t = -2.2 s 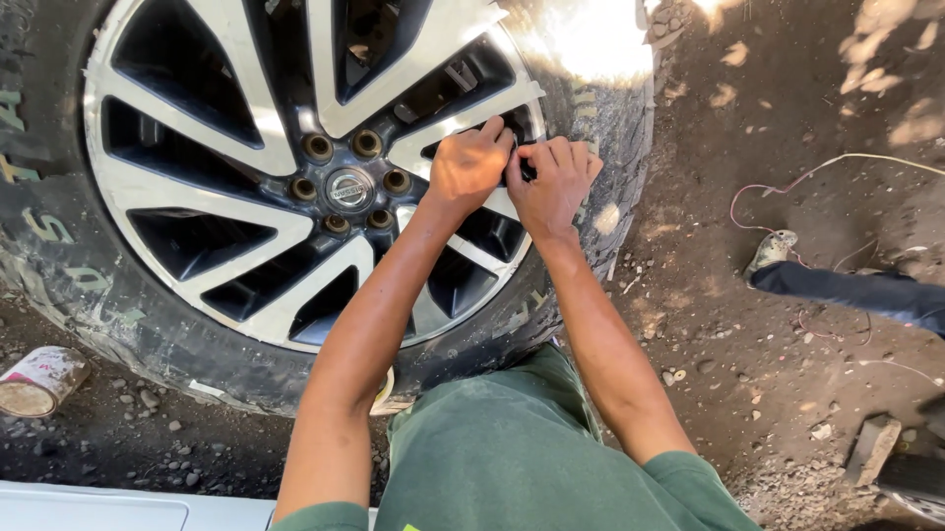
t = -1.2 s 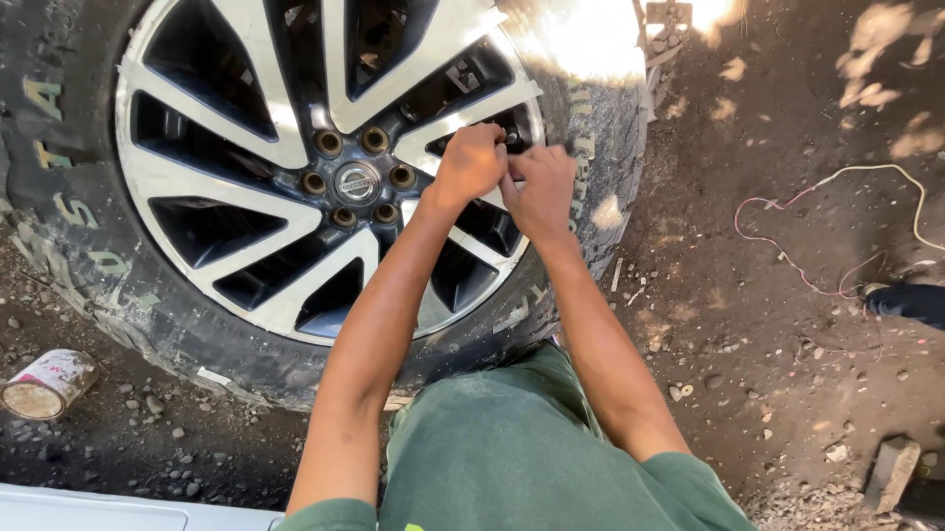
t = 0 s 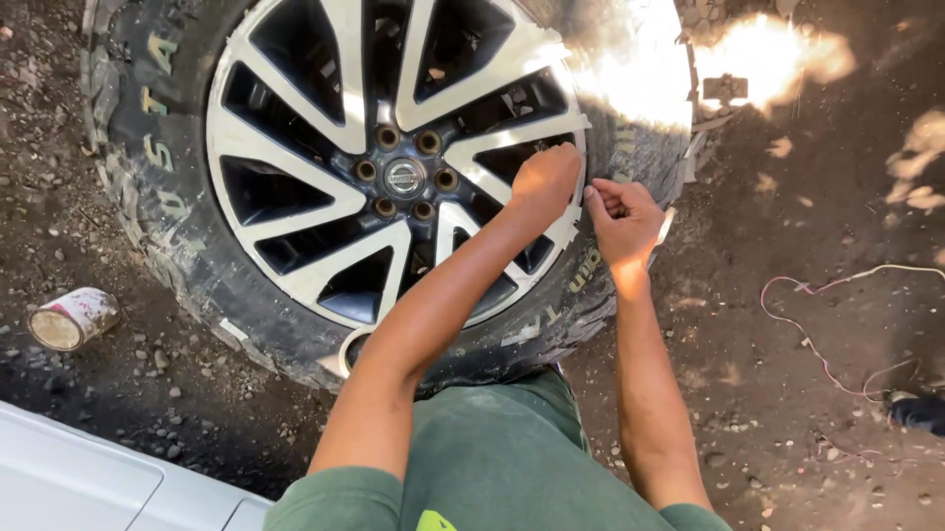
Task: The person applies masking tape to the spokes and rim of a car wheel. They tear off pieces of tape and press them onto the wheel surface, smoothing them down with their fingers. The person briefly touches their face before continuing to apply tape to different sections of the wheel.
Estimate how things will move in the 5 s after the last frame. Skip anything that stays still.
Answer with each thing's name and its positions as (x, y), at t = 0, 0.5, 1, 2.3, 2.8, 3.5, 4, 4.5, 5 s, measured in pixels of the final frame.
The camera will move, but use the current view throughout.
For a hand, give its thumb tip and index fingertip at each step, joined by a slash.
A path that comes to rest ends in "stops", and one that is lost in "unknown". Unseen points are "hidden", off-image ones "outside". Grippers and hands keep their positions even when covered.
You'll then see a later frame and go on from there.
roll of masking tape: (357, 351) (357, 351) (344, 415) outside outside outside (406, 520) (374, 378) (202, 376)
short torn piece of masking tape: hidden hidden hidden hidden hidden hidden hidden (439, 442) (422, 328)
left hand: (562, 172)/(564, 169) (527, 191)/(534, 164) (316, 326)/(318, 350) (391, 478)/(399, 470) (389, 451)/(400, 440) (401, 447)/(404, 435) (434, 408)/(433, 398) (422, 441)/(427, 423) (401, 322)/(413, 325)
right hand: (590, 185)/(597, 177) (573, 190)/(581, 178) (384, 401)/(366, 386) (396, 467)/(405, 435) (396, 446)/(407, 412) (420, 452)/(419, 428) (459, 419)/(460, 419) (420, 361)/(417, 341) (429, 356)/(445, 342)

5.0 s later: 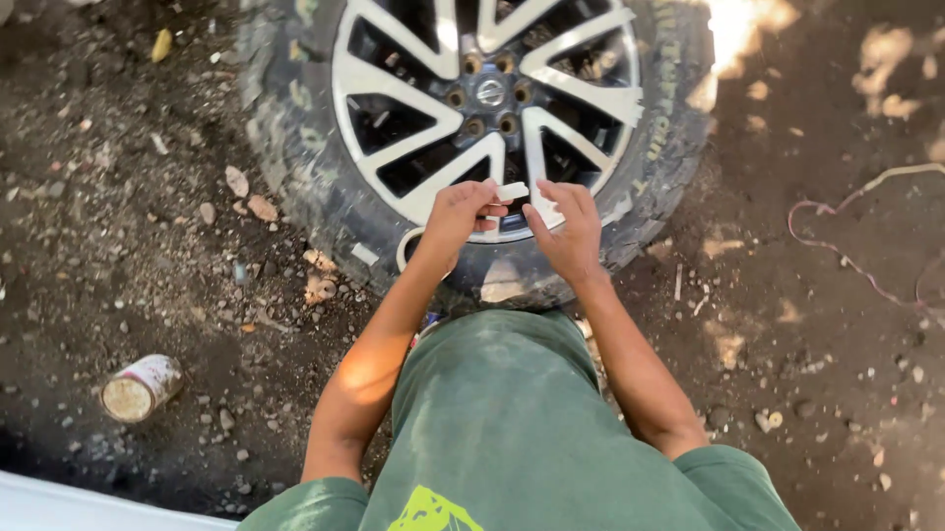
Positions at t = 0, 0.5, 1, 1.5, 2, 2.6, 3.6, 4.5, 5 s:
short torn piece of masking tape: (511, 192) (479, 142) (530, 68) (525, 68) (525, 72) (528, 70) (533, 75) hidden hidden
left hand: (492, 184)/(502, 196) (490, 146)/(491, 153) (511, 73)/(524, 43) (508, 70)/(514, 59) (521, 77)/(515, 86) (520, 77)/(521, 72) (531, 79)/(531, 73) (519, 82)/(517, 62) (515, 93)/(520, 89)
right hand: (523, 212)/(535, 190) (545, 161)/(540, 152) (539, 80)/(543, 75) (531, 73)/(535, 68) (530, 81)/(533, 74) (527, 81)/(531, 74) (533, 78)/(538, 68) (589, 99)/(589, 93) (586, 194)/(589, 185)

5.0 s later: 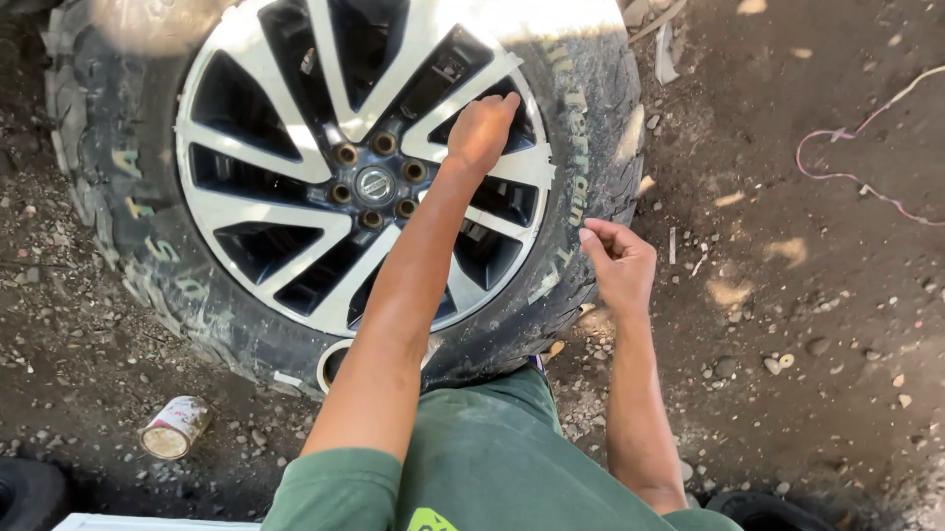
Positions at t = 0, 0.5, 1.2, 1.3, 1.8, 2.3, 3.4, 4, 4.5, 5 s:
roll of masking tape: (341, 366) (341, 366) (491, 318) (504, 324) (597, 335) (502, 254) (377, 274) (367, 269) (418, 261) (522, 277)
left hand: (500, 119)/(505, 114) (384, 250)/(377, 241) (476, 363)/(472, 324) (496, 367)/(496, 334) (508, 234)/(478, 195) outside outside outside outside (523, 311)/(512, 287)
right hand: (585, 234)/(588, 223) (475, 339)/(469, 325) (490, 366)/(484, 345) (501, 366)/(496, 345) (579, 359)/(584, 338) (484, 299)/(490, 284) (363, 323)/(364, 302) (361, 323)/(357, 304) (414, 304)/(414, 282) (532, 315)/(520, 290)

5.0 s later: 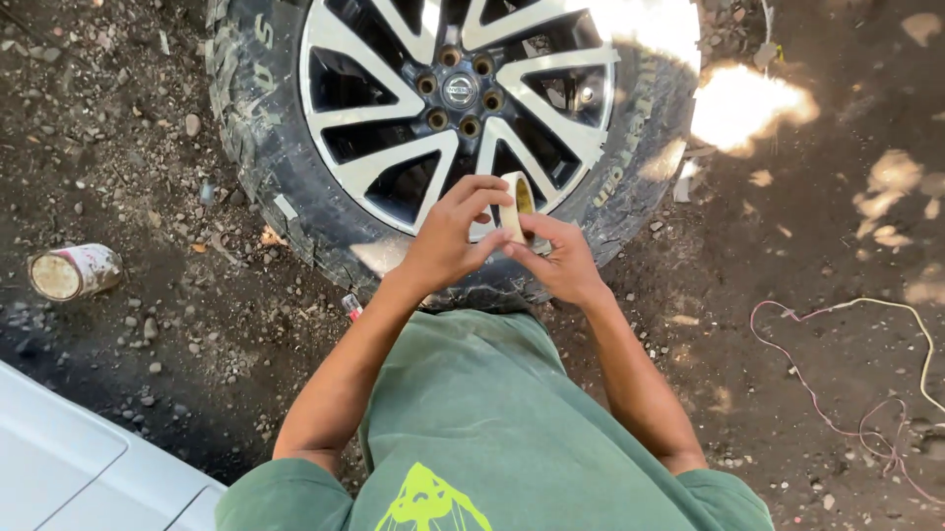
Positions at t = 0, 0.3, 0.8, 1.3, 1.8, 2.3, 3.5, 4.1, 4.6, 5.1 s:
roll of masking tape: (515, 208) (531, 217) (524, 228) (518, 227) (524, 225) (525, 209) (539, 248) (537, 251) (538, 254) (537, 259)
left hand: (507, 234)/(509, 205) (516, 245)/(513, 224) (514, 252)/(510, 219) (511, 250)/(505, 229) (511, 246)/(511, 219) (501, 188)/(500, 187) (479, 147)/(475, 145) (477, 149)/(472, 148) (454, 139)/(451, 127) (479, 161)/(476, 162)
right hand: (506, 250)/(505, 225) (516, 255)/(512, 233) (515, 263)/(509, 238) (510, 262)/(504, 240) (511, 260)/(507, 238) (513, 226)/(516, 194) (513, 207)/(504, 177) (509, 210)/(502, 180) (511, 218)/(503, 186) (510, 222)/(502, 192)

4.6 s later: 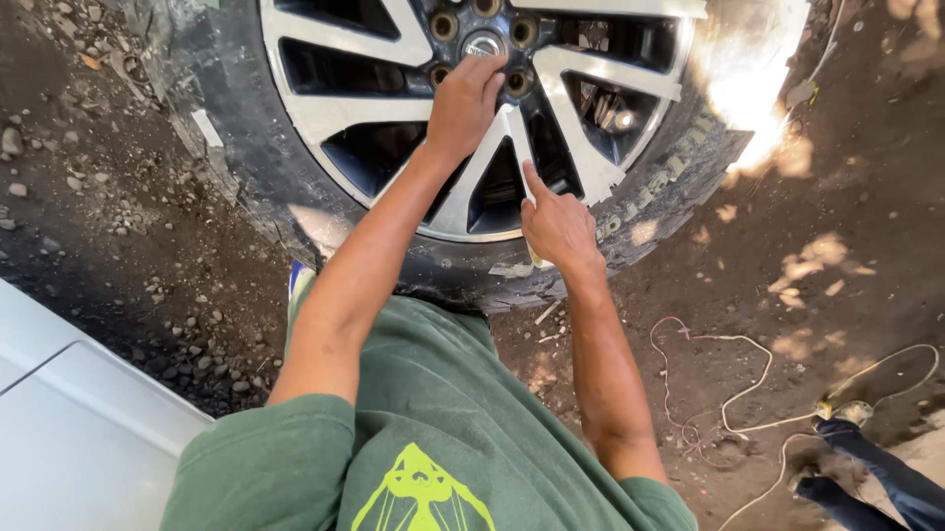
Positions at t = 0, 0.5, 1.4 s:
left hand: (502, 81)/(505, 64) (512, 115)/(509, 114) (510, 106)/(507, 107)

